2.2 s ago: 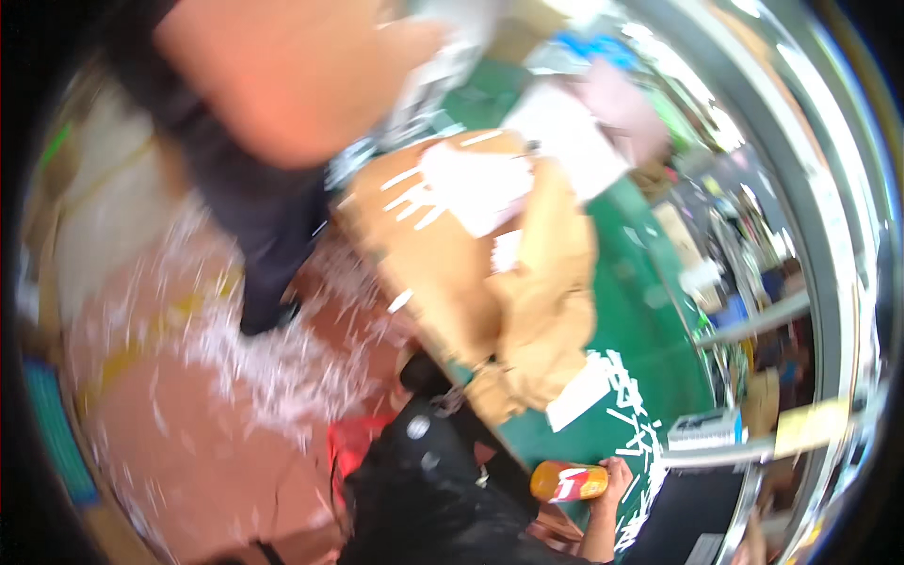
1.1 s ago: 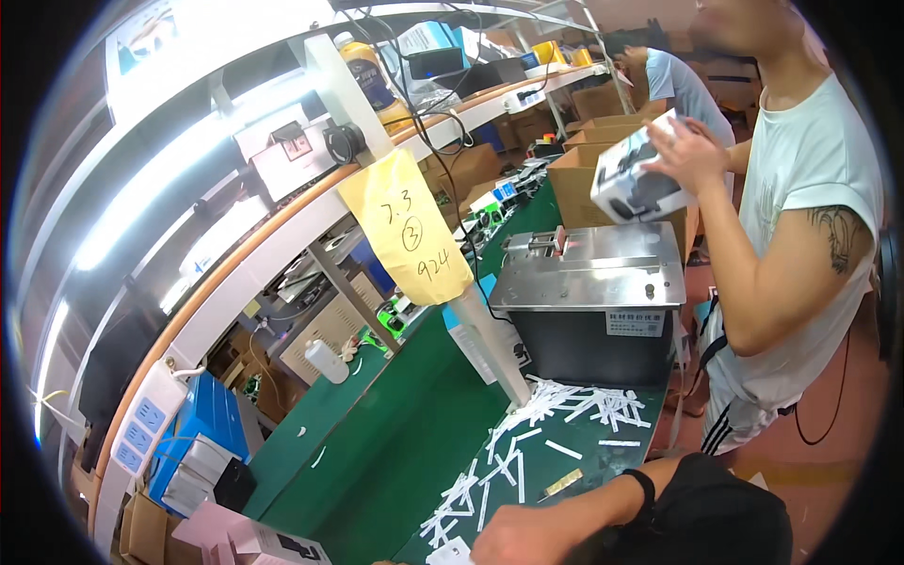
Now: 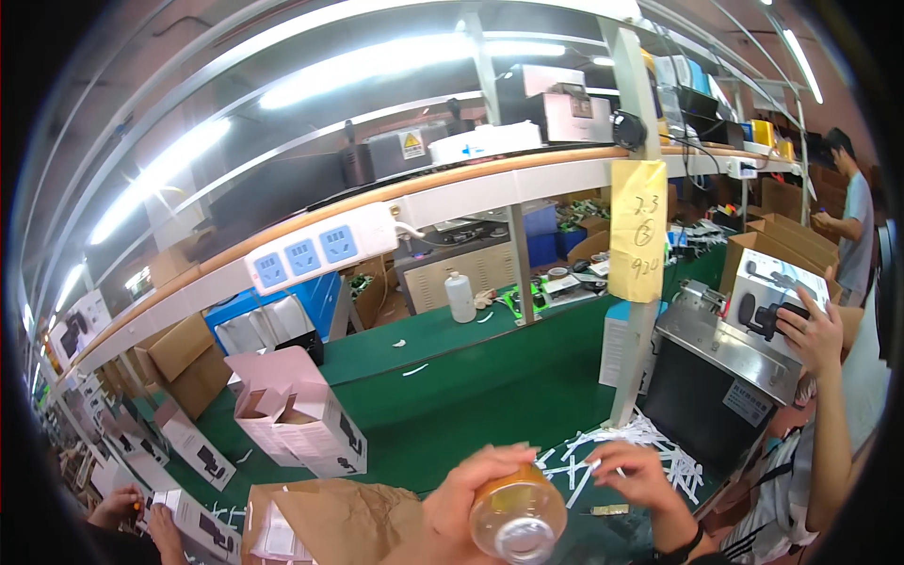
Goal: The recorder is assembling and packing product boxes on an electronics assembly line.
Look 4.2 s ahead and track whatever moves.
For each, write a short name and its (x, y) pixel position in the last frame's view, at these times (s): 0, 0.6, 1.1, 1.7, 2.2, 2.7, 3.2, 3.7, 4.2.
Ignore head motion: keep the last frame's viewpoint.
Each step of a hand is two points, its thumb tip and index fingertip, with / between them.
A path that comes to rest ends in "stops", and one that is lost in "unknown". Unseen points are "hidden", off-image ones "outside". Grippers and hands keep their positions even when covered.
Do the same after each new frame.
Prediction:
orange drink bottle with red label: (517, 511) (484, 489) (478, 425) (704, 384) (627, 488) (538, 555) (516, 498) (526, 452) (701, 424)
white bottle cap: (593, 463) hidden hidden hidden hidden (584, 530) (593, 527) (586, 523) hidden
left hand: (552, 528)/(521, 462) (541, 517)/(473, 476) (508, 458)/(477, 507) (693, 453)/(716, 497) (638, 512)/(623, 463) (529, 547)/(533, 527) (548, 521)/(498, 488) (565, 472)/(525, 502) (662, 530)/(695, 526)
right hand: (598, 482)/(595, 476) (585, 532)/(584, 525) (582, 531)/(581, 523) (580, 528)/(581, 513) (580, 531)/(582, 515) (578, 540)/(582, 522) (585, 538)/(589, 521) (584, 527)/(588, 515) (582, 528)/(583, 514)

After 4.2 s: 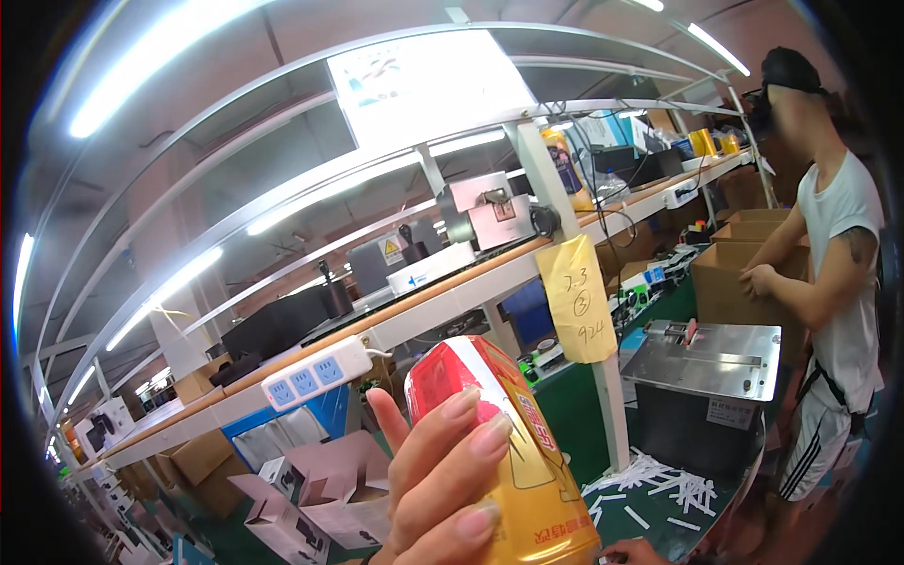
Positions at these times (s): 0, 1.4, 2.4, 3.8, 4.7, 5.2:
orange drink bottle with red label: (506, 459) (438, 489) hidden (338, 269) hidden hidden
white product box with blue lid: (346, 494) (346, 494) (346, 494) (346, 494) (346, 494) (459, 478)
left hand: (516, 529)/(486, 514) (512, 501)/(381, 561) outside/(509, 550) (358, 274)/(344, 251) outside outside
right hand: outside/(603, 553) (600, 561)/(601, 550) (527, 555)/(561, 533) (595, 552)/(600, 550) (448, 456)/(462, 412) (483, 446)/(495, 449)

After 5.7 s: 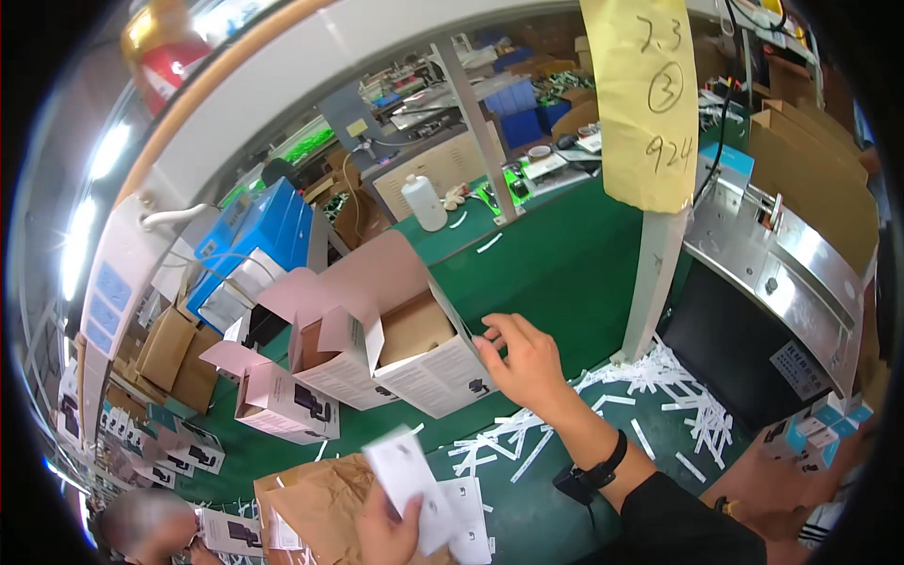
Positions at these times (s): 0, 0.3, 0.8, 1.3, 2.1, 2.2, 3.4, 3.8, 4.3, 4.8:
white product box with blue lid: (424, 353) (447, 347) hidden hidden (482, 305) (478, 308) (488, 321) (494, 317) (543, 299) (543, 299)
white product box with blue lid: (339, 360) (339, 360) (339, 360) (339, 360) (339, 360) (339, 360) (339, 360) (339, 360) (339, 360) (440, 336)
white folded leaflet: (407, 480) (385, 286) hidden hidden hidden hidden hidden hidden hidden hidden
left hand: (421, 498)/(400, 472) (396, 314)/(378, 306) (392, 315)/(362, 291) (419, 329)/(416, 310) (440, 338)/(411, 306) (444, 337)/(412, 306) (493, 351)/(471, 328) (487, 333)/(480, 324) (475, 476)/(426, 453) (483, 519)/(444, 507)
right hand: (481, 343)/(488, 323) (504, 332)/(504, 328) (467, 339)/(472, 309) (439, 311)/(444, 302) (465, 331)/(469, 297) (469, 329)/(473, 298) (527, 315)/(516, 306) (510, 324)/(522, 304) (495, 316)/(497, 298) (445, 346)/(440, 327)

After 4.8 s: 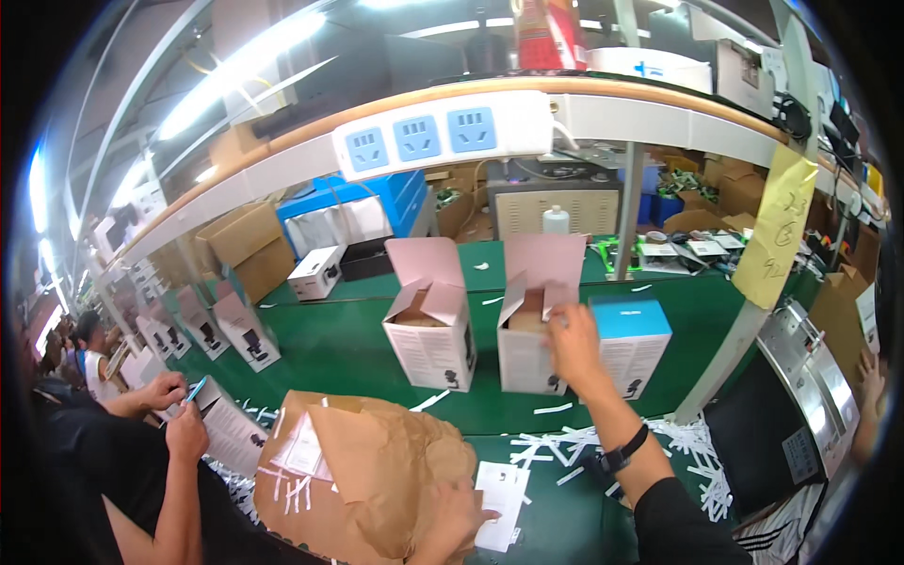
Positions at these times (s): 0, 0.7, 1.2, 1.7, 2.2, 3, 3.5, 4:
white product box with blue lid: (537, 336) (545, 349) (551, 347) (556, 343) (551, 349) (589, 353) (587, 351) (600, 342)
white folded leaflet: (500, 504) (475, 433) (540, 285) (518, 303) hidden hidden hidden hidden
left hand: (498, 512)/(464, 489) (446, 428)/(431, 404) (514, 306)/(522, 281) (510, 321)/(506, 294) (524, 328)/(522, 324) (570, 355)/(569, 329) (576, 349)/(578, 331) (603, 368)/(588, 351)
right hand: (542, 345)/(546, 327) (546, 351)/(577, 313) (564, 357)/(583, 315) (581, 347)/(601, 305) (566, 335)/(564, 327) (601, 362)/(606, 328) (607, 347)/(613, 331) (648, 354)/(634, 343)

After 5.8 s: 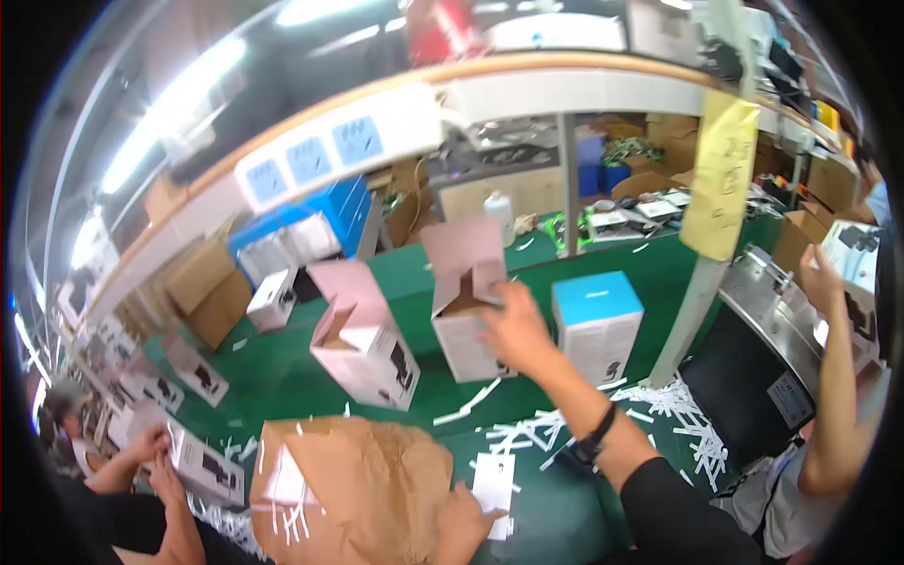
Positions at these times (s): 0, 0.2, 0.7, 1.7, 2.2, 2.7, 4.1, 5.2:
white product box with blue lid: (473, 322) (470, 331) (508, 335) (527, 339) (528, 336) (527, 326) (547, 333) (577, 308)
white folded leaflet: (493, 492) hidden hidden (504, 274) hidden hidden hidden hidden
left hand: (495, 513)/(460, 486) (477, 498)/(461, 476) (481, 482)/(465, 458) (485, 305)/(474, 281) (475, 290)/(469, 261) (488, 299)/(473, 286) (516, 337)/(515, 312) (532, 328)/(522, 313)
right hand: (483, 335)/(483, 312) (463, 328)/(465, 322) (469, 313)/(491, 277) (535, 323)/(542, 302) (526, 321)/(533, 291) (527, 312)/(524, 309) (535, 320)/(555, 269) (550, 327)/(562, 313)

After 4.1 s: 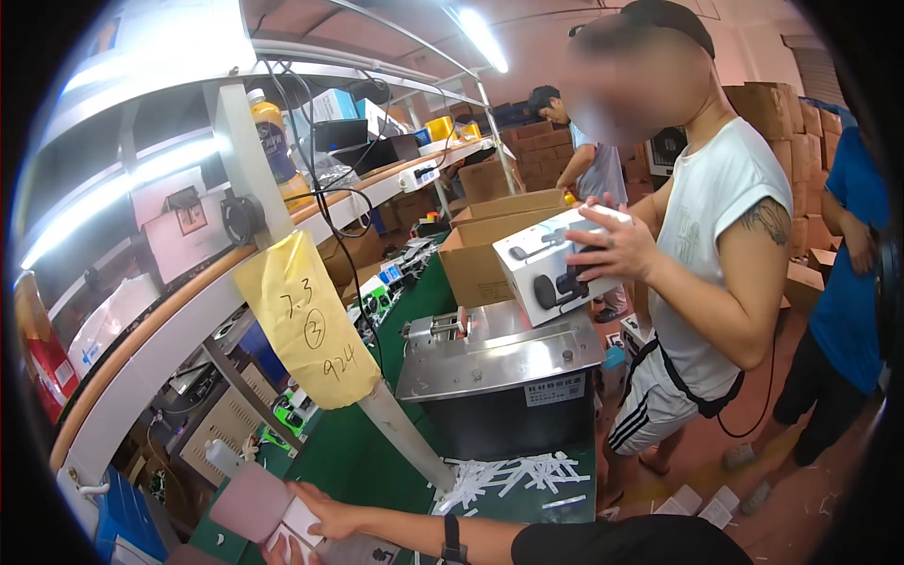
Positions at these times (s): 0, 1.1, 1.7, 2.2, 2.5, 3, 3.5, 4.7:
white product box with blue lid: (322, 540) (315, 510) (316, 519) (318, 510) (317, 506) (351, 513) (354, 491) (354, 491)
left hand: (310, 557)/(290, 539) (306, 548)/(289, 542) (338, 540)/(322, 536) (344, 531)/(331, 529) (332, 530)/(319, 528) (324, 547)/(297, 532) outside unknown
right hand: (312, 530)/(284, 479) (320, 533)/(316, 516) (344, 504)/(339, 503) (357, 510)/(351, 503) (339, 510)/(344, 494) (350, 499)/(340, 485) (312, 552)/(293, 542) outside

